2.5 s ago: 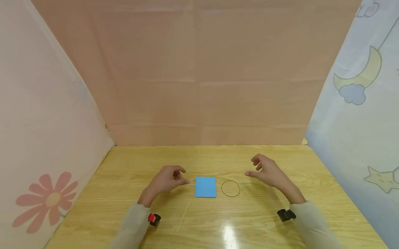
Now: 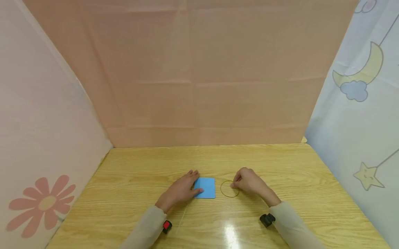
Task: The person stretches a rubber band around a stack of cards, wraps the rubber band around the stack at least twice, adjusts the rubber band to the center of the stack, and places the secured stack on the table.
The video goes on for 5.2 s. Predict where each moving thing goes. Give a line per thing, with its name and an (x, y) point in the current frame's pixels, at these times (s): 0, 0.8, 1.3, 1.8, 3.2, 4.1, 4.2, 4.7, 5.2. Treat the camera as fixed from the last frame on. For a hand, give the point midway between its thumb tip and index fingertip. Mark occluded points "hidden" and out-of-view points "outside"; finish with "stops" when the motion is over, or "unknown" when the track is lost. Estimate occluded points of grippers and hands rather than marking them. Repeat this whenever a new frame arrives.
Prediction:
stack of blue cards: (205, 188) (204, 188) (204, 188) (204, 188) (207, 186) (208, 184) (208, 184) (208, 183) (206, 179)
yellow-brown rubber band: (229, 189) (229, 188) (229, 189) (229, 189) (223, 176) (221, 172) (220, 172) (217, 170) (214, 171)
left hand: (204, 185) (203, 186) (203, 186) (204, 188) (201, 182) (201, 182) (201, 182) (201, 181) (198, 178)
right hand: (236, 188) (237, 189) (238, 188) (242, 187) (230, 176) (227, 173) (226, 172) (221, 172) (221, 175)

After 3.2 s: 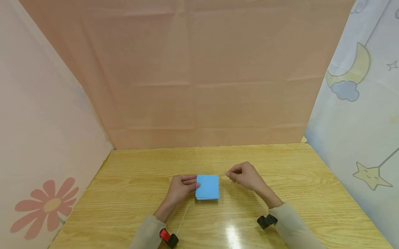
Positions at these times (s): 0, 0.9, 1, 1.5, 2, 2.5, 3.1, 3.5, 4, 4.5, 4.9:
stack of blue cards: (208, 187) (208, 185) (208, 185) (209, 184) (206, 180) (205, 177) (203, 174) (202, 172) (203, 172) (202, 171) (205, 173)
yellow-brown rubber band: (224, 176) (221, 173) (221, 173) (217, 171) (214, 172) (214, 172) (212, 173) (211, 173) stops
left hand: (201, 183) (202, 183) (202, 183) (202, 182) (199, 179) (198, 178) (196, 175) stops
right hand: (230, 177) (227, 173) (226, 173) (222, 173) (221, 175) (221, 178) (220, 184) (217, 189) (214, 195) (212, 206) (207, 199)

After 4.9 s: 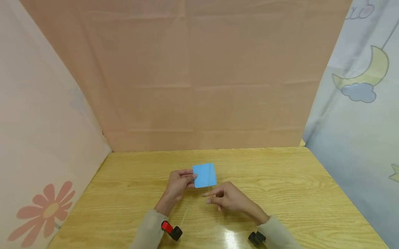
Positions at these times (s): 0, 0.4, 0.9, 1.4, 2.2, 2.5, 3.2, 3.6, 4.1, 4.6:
stack of blue cards: (204, 176) (203, 173) (202, 170) (202, 169) (207, 176) (210, 180) (213, 186) stops
yellow-brown rubber band: (209, 178) (208, 177) (211, 171) (211, 168) (216, 176) (219, 180) (221, 186) stops
left hand: (197, 176) (197, 175) (195, 173) (195, 171) (200, 177) (203, 180) (205, 185) stops
right hand: (208, 203) (205, 195) (213, 182) (218, 179) (224, 185) (224, 181) stops

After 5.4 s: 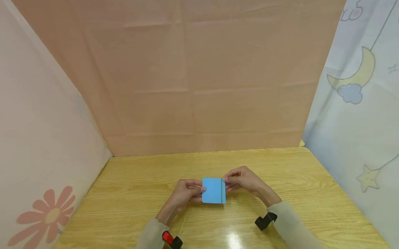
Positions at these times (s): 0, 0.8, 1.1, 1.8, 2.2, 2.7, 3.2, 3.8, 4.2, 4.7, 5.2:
right hand: (226, 183) (226, 186) (225, 188) (224, 187) (222, 187) (222, 187) (224, 187) (222, 186) stops

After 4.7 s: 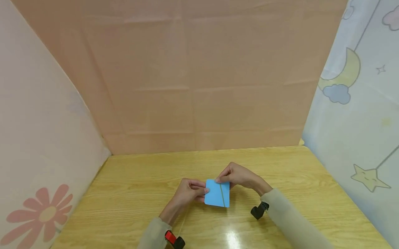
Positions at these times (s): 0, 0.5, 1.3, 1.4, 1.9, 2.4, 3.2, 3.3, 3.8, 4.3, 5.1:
stack of blue cards: (217, 193) (213, 193) (213, 191) (213, 191) (215, 193) (215, 191) (211, 186) stops
yellow-brown rubber band: (223, 194) (218, 193) (218, 192) (218, 192) (219, 194) (220, 192) (215, 186) stops
left hand: (212, 191) (208, 191) (207, 190) (208, 190) (209, 191) (210, 190) (204, 186) (204, 186) (203, 186) (204, 187) (207, 184)

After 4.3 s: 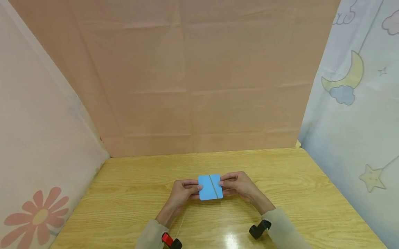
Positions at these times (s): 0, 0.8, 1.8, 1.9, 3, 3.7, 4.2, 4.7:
stack of blue cards: (210, 187) (212, 185) (213, 176) stops
yellow-brown rubber band: (214, 187) (215, 185) (217, 177) stops
left hand: (204, 188) (207, 185) (228, 192) (228, 192) (223, 192) stops
right hand: (222, 185) (224, 182) (226, 175) stops

